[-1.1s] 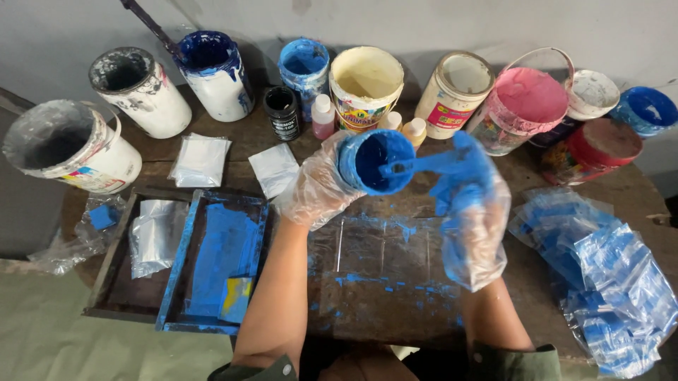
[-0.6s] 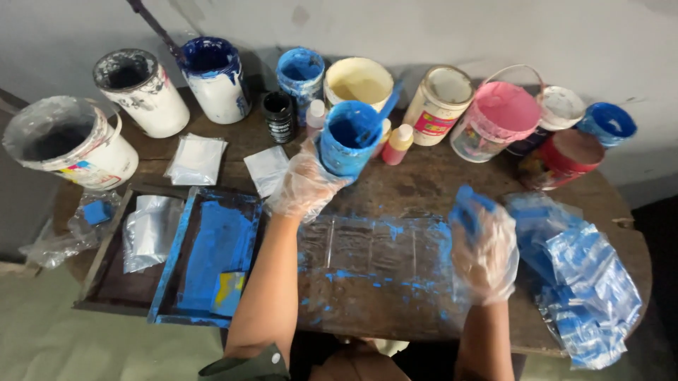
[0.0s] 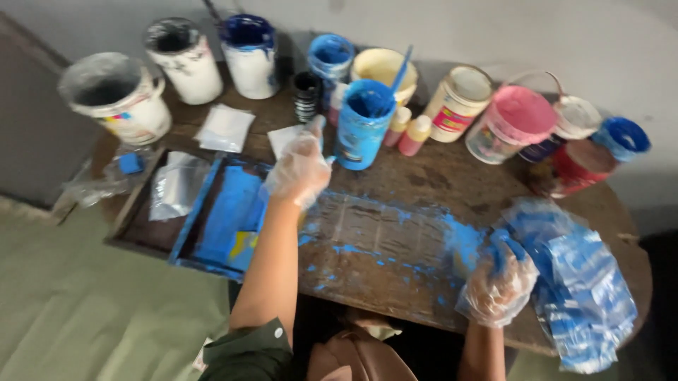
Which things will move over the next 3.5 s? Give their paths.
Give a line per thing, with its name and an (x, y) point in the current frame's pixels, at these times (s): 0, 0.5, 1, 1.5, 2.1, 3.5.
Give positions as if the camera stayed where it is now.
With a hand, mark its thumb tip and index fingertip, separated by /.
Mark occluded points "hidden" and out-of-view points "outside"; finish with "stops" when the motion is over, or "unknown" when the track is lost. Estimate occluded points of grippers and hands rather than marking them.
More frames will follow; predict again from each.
blue-inked screen printing frame: (225, 219) (225, 219) (234, 227) (328, 247) (440, 245) (448, 251)
left hand: (339, 158)/(311, 126) (211, 215)/(182, 212) (200, 222)/(175, 226) (294, 245)/(283, 231) (417, 240)/(407, 236) (381, 222)/(384, 212)
right hand: (490, 251)/(494, 237) (485, 261)/(487, 245) (489, 259)/(491, 246) (530, 288)/(533, 262) (493, 247)/(494, 242) (473, 244)/(488, 243)

